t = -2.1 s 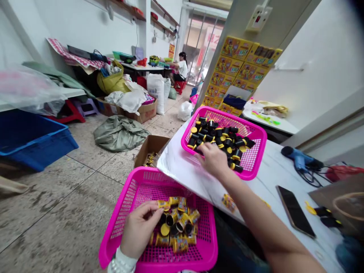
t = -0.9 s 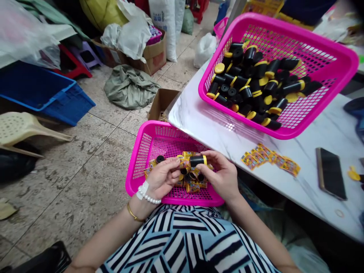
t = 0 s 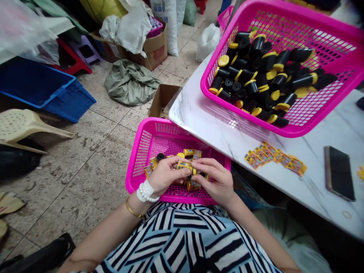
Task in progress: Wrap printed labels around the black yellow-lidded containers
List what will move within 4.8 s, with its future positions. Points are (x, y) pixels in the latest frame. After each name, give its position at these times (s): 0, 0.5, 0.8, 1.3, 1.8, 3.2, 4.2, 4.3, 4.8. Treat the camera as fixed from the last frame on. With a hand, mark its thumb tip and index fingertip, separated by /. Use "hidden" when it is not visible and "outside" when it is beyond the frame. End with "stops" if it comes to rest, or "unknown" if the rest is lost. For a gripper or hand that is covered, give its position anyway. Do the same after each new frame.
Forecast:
black container with yellow lid: (188, 168) (191, 165) (192, 163) (190, 165) (193, 165) (194, 171) (194, 172) (196, 173) (197, 171)
yellow printed label sleeve: (184, 166) (189, 164) (190, 163) (188, 165) (191, 165) (193, 170) (193, 172) (194, 173) (196, 170)
left hand: (193, 171)/(190, 164) (188, 166)/(189, 160) (191, 167)/(194, 159) (191, 168)/(194, 162) (189, 164)/(189, 162) (192, 167)/(190, 169) (193, 160)/(193, 166) (193, 161)/(194, 168) (196, 164)/(194, 170)
right hand: (195, 176)/(192, 165) (197, 174)/(197, 163) (197, 172)/(198, 162) (194, 172)/(195, 164) (197, 173)/(197, 162) (196, 181)/(199, 171) (196, 178)/(196, 168) (199, 178)/(199, 170) (203, 173)/(200, 168)

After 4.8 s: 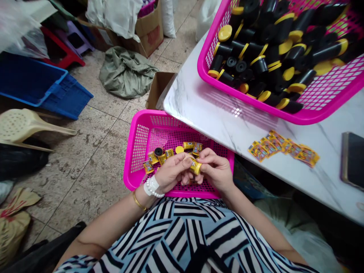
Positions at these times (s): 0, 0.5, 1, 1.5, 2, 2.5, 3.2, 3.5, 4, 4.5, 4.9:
yellow printed label sleeve: hidden hidden (277, 148) (259, 147) (237, 150) (198, 161) (194, 158) (196, 159) (188, 157) (179, 157) (184, 157)
left hand: (193, 160)/(192, 166) (192, 160)/(191, 171) (186, 158)/(184, 174) (216, 158)/(210, 164) (237, 153)/(227, 155) (197, 161)/(191, 170) (189, 161)/(191, 159) (185, 157)/(184, 160) (185, 157)/(183, 158) (175, 154)/(175, 156) (183, 153)/(182, 158)
right hand: (201, 169)/(199, 164) (195, 177)/(194, 168) (207, 165)/(204, 152) (252, 154)/(253, 148) (231, 157)/(230, 155) (199, 171)/(203, 153) (198, 159)/(198, 171) (200, 158)/(199, 171) (192, 160)/(191, 165) (239, 116)/(232, 113) (273, 83)/(272, 89)

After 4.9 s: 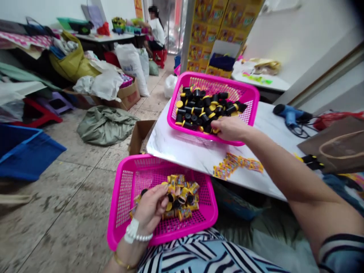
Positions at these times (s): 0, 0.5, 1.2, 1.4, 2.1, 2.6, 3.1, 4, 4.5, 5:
black container with yellow lid: (216, 129) (188, 180) (184, 182) (185, 184) (178, 196) (178, 194) (178, 190) (178, 191) (177, 194) (179, 196)
yellow printed label sleeve: (170, 190) (174, 182) (172, 184) (173, 184) (169, 193) (173, 192) (175, 188) (175, 190) (175, 194) (175, 196)
left hand: (169, 187)/(170, 193) (173, 183)/(173, 186) (173, 183)/(173, 185) (173, 183)/(171, 187) (179, 199)/(177, 192) (179, 195)/(178, 189) (174, 188)/(174, 186) (176, 189)/(176, 184) (178, 199)/(181, 189) (181, 194)/(179, 199)
right hand: (214, 128)/(216, 130) (190, 186)/(188, 176) (184, 183)/(185, 180) (184, 188)/(185, 180) (182, 202)/(176, 189) (187, 200)/(182, 192) (186, 198)/(182, 190) (183, 199)/(181, 189) (181, 194)/(180, 193) (182, 201)/(178, 194)

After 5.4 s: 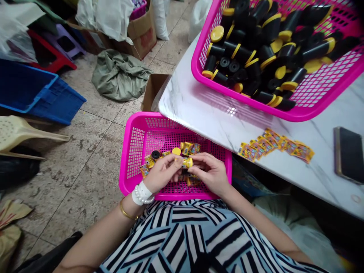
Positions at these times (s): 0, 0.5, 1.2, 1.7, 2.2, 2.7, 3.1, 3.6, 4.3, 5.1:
black container with yellow lid: (187, 162) (188, 163) (189, 162) (189, 161) (192, 171) (194, 175) (191, 176) hidden hidden hidden
yellow printed label sleeve: (185, 162) (185, 162) (187, 162) (186, 160) (190, 169) (192, 174) (190, 176) hidden hidden hidden
yellow printed label sleeve: hidden hidden hidden (247, 151) (247, 151) (247, 151) (247, 151) (247, 151) (207, 157) (194, 162)
left hand: (185, 159)/(184, 164) (190, 166)/(192, 160) (189, 167)/(190, 157) (187, 166)/(186, 157) (190, 164)/(192, 164) (192, 164)/(190, 172) (189, 163)/(188, 172) (185, 161)/(181, 154) (211, 156)/(206, 160) (186, 162)/(190, 163)
right hand: (189, 170)/(190, 160) (192, 171)/(194, 163) (194, 167)/(194, 158) (195, 164)/(191, 158) (197, 175)/(197, 169) (200, 176)/(197, 170) (196, 178)/(194, 174) (218, 179)/(220, 162) (209, 171)/(207, 165) (202, 158)/(202, 172)

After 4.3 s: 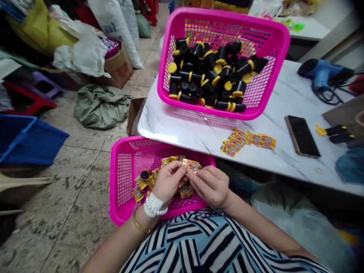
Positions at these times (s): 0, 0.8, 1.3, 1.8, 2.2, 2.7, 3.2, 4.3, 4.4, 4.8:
black container with yellow lid: hidden hidden hidden (228, 106) (214, 142) (185, 164) (185, 168) (178, 175) stops
yellow printed label sleeve: (191, 166) (180, 174) (171, 169) (173, 169) (175, 170) (175, 166) (177, 168) (175, 174) (175, 176) (179, 176)
left hand: (189, 166)/(188, 170) (168, 176)/(173, 176) (166, 169)/(166, 171) unknown
right hand: (192, 180)/(186, 174) (183, 169)/(187, 182) (170, 175)/(174, 181) (240, 104)/(234, 101) (215, 144)/(211, 129) (186, 170)/(184, 158) (184, 175)/(184, 164) (185, 180)/(179, 171) (184, 182)/(180, 174) (184, 180)/(185, 174)

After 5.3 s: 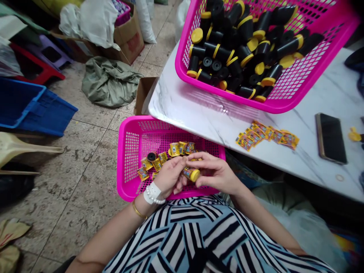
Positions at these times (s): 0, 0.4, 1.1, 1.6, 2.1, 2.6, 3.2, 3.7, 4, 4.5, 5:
yellow printed label sleeve: (244, 141) (244, 141) (244, 137) (249, 141) (203, 152) (193, 159) (194, 156) (190, 158) (189, 157) (187, 158) (198, 156)
left hand: (189, 156)/(191, 165) (194, 160)/(192, 168) (197, 159)/(195, 159) (207, 158)/(205, 160) (199, 157)/(198, 150) (194, 158)/(192, 148) (187, 157)/(187, 151) (188, 154)/(188, 161) (186, 149)/(182, 164) (172, 144)/(175, 155) (166, 158)/(165, 159)
right hand: (195, 183)/(189, 165) (196, 174)/(193, 165) (241, 148)/(241, 141) (247, 147)/(247, 147) (203, 160)/(201, 159) (197, 160)/(196, 155) (199, 155)/(200, 161) (196, 159)/(194, 162) (193, 162)/(191, 164) (196, 162)/(189, 161) (205, 158)/(205, 163)

